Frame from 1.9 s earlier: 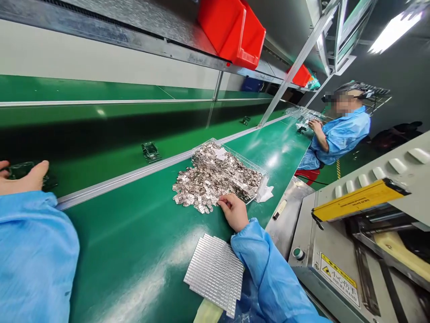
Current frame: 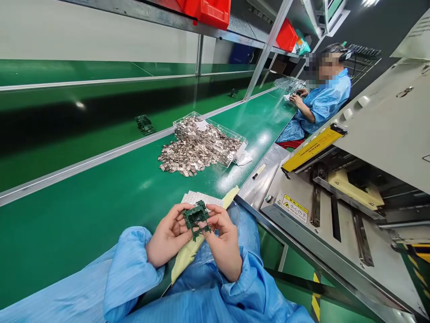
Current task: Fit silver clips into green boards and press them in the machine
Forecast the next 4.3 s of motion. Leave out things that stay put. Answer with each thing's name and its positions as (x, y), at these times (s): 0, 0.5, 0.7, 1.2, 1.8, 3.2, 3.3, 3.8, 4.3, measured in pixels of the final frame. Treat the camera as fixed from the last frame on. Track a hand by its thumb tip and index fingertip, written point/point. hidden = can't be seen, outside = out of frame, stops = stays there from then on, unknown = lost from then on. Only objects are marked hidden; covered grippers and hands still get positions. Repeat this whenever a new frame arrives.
green circuit board: (197, 218) (199, 222) (197, 224) (197, 227) (198, 231) (214, 200) stops
left hand: (198, 230)/(194, 210) (195, 229)/(196, 214) (195, 229)/(194, 214) (195, 231)/(195, 216) (197, 238)/(196, 221) (217, 208)/(211, 194) stops
right hand: (201, 225)/(202, 228) (200, 226)/(202, 231) (201, 226)/(203, 225) (200, 227)/(206, 227) (203, 235)/(212, 234) (218, 228)/(211, 236) (216, 229)/(209, 239) (215, 234)/(221, 240) (235, 223)/(232, 222)

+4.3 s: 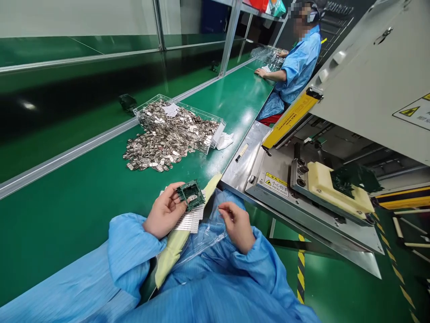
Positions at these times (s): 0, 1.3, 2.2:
green circuit board: (191, 195) (198, 202) (406, 216)
green circuit board: (348, 180) (348, 180) (364, 171)
left hand: (192, 201)/(187, 186) (198, 209)/(196, 191) (382, 191)/(367, 155)
right hand: (219, 210)/(216, 209) (209, 222)/(215, 184) (413, 228)/outside

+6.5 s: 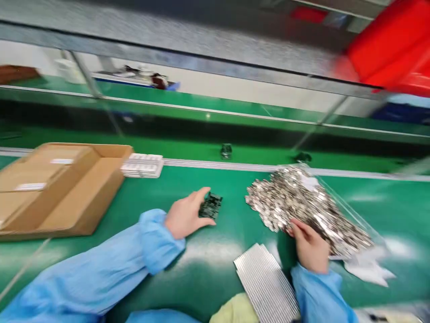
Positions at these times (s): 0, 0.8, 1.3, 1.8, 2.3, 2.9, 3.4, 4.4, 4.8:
green circuit board: (210, 206) (238, 244) (239, 246) (236, 250) (246, 275) (307, 287) (310, 293) stops
left hand: (214, 221)/(210, 190) (237, 259)/(238, 233) (233, 253)/(241, 236) (233, 250)/(237, 239) (241, 274)/(247, 260) (301, 295)/(304, 273) (303, 297)/(307, 276) (307, 296)/(305, 273) (303, 294)/(306, 273)

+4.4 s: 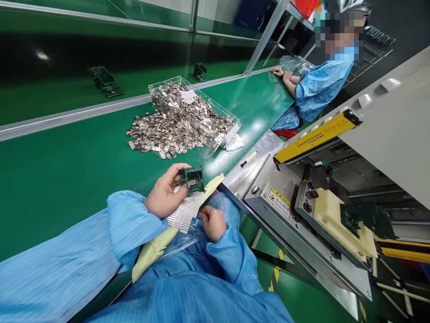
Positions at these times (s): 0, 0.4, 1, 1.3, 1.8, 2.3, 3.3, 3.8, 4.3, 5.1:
green circuit board: (359, 218) (359, 218) (359, 218) (359, 218) (359, 218) (372, 223) (262, 216) (219, 186) (137, 130) (21, 79)
green circuit board: (192, 179) (192, 180) (195, 184) (195, 188) (271, 246) outside (381, 222) (381, 222) (381, 222) hidden
left hand: (194, 184)/(192, 171) (191, 185)/(192, 170) (192, 189)/(195, 175) (194, 192)/(196, 177) (247, 226)/(252, 200) (393, 243)/(385, 206) (263, 230)/(264, 199) unknown
right hand: (201, 214)/(200, 217) (214, 197)/(211, 196) (198, 187)/(196, 189) (206, 190)/(205, 191) (274, 301)/(282, 228) outside outside unknown

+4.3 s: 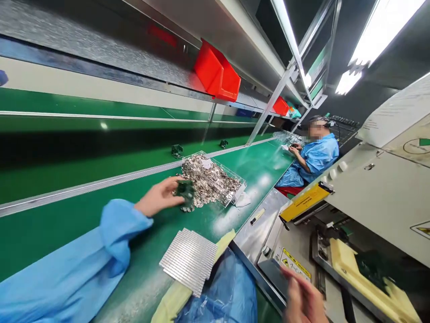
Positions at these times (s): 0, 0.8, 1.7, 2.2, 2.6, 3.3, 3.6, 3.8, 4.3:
green circuit board: (185, 192) (116, 156) (133, 149) stops
left hand: (184, 200)/(185, 184) (123, 160)/(109, 151) (165, 192)/(169, 187) (164, 192)/(167, 187) (164, 190)/(167, 183) (153, 192)/(165, 180) (153, 192)/(165, 179) (163, 190)/(165, 177) (177, 203)/(173, 174)

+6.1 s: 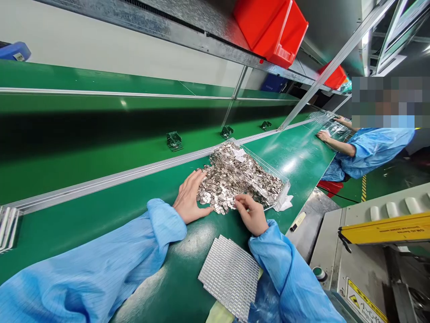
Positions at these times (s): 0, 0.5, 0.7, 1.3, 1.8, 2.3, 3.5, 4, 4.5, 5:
left hand: (212, 207)/(206, 173) (207, 194)/(206, 174) (206, 193)/(206, 175) (205, 192)/(204, 180) (205, 195)/(207, 183) (205, 199)/(208, 187) (209, 210)/(211, 190) (209, 210)/(211, 190) (219, 218)/(216, 187) (232, 199)/(228, 182)
right hand: (236, 202)/(234, 200) (244, 198)/(244, 198) (243, 200)/(242, 202) stops

